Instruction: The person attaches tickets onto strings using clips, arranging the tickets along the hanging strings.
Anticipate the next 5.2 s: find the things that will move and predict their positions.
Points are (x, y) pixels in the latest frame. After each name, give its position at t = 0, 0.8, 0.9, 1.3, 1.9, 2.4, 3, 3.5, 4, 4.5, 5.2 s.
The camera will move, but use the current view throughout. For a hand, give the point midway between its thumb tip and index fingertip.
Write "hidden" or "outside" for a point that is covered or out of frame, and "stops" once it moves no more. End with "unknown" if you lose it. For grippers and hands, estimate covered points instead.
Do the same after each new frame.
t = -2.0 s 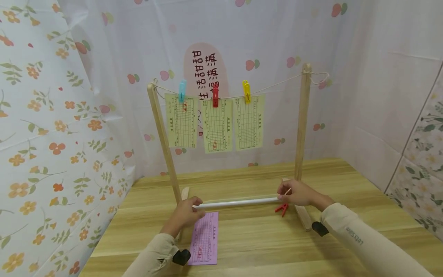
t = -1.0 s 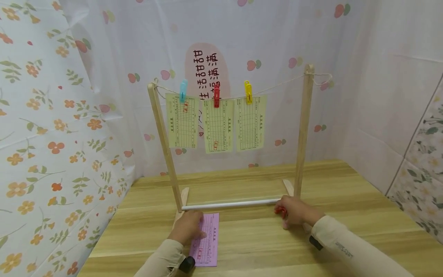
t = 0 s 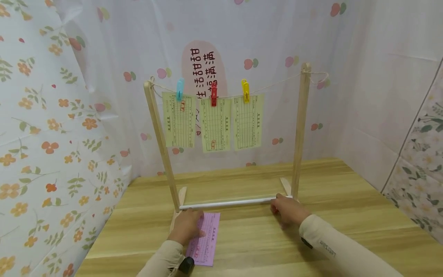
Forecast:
pink paper ticket: (205, 239) (205, 240) (205, 240) (204, 239) (205, 240) (204, 239) (205, 239) (205, 239) (204, 236) (203, 232) (207, 227)
left hand: (205, 229) (205, 228) (204, 228) (204, 229) (204, 229) (204, 229) (204, 229) (205, 228) (206, 226) (205, 225) (210, 216)

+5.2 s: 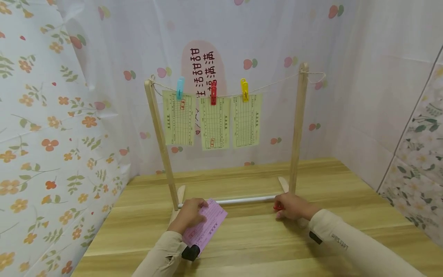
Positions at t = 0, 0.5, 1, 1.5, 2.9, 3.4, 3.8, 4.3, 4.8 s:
pink paper ticket: (206, 225) (209, 219) (215, 213) (219, 207) (235, 189) (240, 181) (244, 175) (249, 167) (253, 160)
red clothespin: (278, 207) (278, 203) (279, 199) (279, 195) (280, 185) (281, 177) (282, 169) (285, 161) (287, 152)
left hand: (208, 214) (216, 207) (218, 201) (222, 195) (237, 178) (241, 170) (246, 165) (250, 158) (252, 151)
right hand: (279, 213) (278, 207) (278, 203) (278, 199) (277, 183) (279, 176) (281, 167) (285, 158) (287, 149)

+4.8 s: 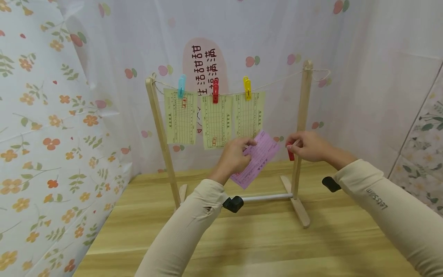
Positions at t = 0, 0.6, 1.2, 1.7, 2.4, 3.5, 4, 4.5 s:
pink paper ticket: (255, 159) (262, 151) (268, 143) (271, 137) (274, 129) (277, 121) (280, 117) hidden
red clothespin: (290, 151) (291, 141) (293, 129) (291, 115) (289, 100) (286, 73) (285, 74) hidden
left hand: (254, 150) (260, 144) (265, 135) (266, 130) (269, 122) (273, 116) (274, 111) unknown
right hand: (290, 148) (289, 136) (291, 124) (290, 107) (291, 95) (292, 65) (291, 65) unknown

